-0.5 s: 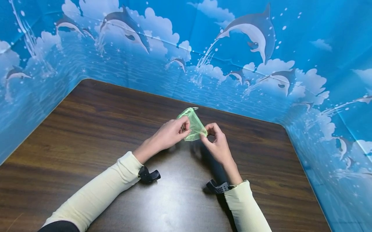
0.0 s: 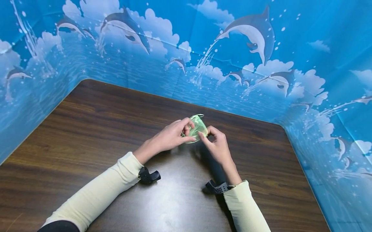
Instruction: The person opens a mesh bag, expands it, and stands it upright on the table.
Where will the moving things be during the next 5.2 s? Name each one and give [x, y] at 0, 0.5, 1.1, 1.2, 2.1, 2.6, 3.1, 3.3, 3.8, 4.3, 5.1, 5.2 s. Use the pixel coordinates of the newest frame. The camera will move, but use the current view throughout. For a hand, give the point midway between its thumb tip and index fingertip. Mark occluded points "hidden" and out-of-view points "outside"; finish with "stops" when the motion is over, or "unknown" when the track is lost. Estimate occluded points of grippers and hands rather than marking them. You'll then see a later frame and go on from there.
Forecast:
green mesh drawstring bag: [196, 129] [192, 124] [193, 123] [194, 123] [201, 123] [202, 123] [198, 125] [192, 127] [194, 128] [195, 124] [193, 130] [192, 132]
left hand: [190, 134] [188, 136] [188, 131] [189, 132] [186, 128] [184, 129] [186, 129] [183, 129] [182, 128] [179, 125] [178, 128] [178, 129]
right hand: [196, 136] [195, 129] [196, 129] [197, 128] [199, 126] [200, 128] [198, 126] [199, 128] [198, 127] [202, 128] [197, 131] [196, 132]

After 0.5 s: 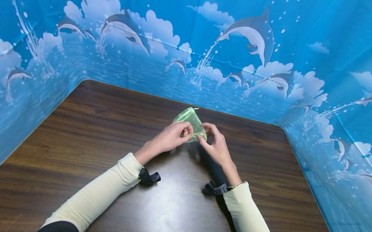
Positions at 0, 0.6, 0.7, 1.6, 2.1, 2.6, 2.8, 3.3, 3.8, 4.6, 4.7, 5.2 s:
green mesh drawstring bag: [192, 124] [193, 124] [194, 124] [201, 124] [202, 124] [198, 126] [192, 128] [194, 129] [195, 125] [193, 131] stops
left hand: [188, 136] [188, 132] [189, 133] [187, 128] [184, 130] [186, 130] [184, 129] [182, 129] [179, 126] [178, 129] [179, 130] [180, 132]

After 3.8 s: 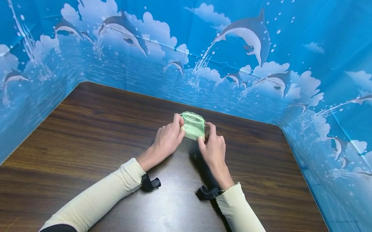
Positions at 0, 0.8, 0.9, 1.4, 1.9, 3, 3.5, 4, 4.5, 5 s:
green mesh drawstring bag: [193, 126] [191, 131] [190, 133] [190, 134] [190, 131] [193, 126] [201, 126] [199, 123] [193, 125] [192, 131]
left hand: [177, 126] [176, 130] [177, 130] [178, 133] [174, 130] [180, 125] [188, 127] [184, 126] [178, 123] [178, 129]
right hand: [200, 130] [195, 132] [194, 133] [196, 134] [194, 134] [199, 129] [212, 125] [207, 125] [196, 131] [195, 137]

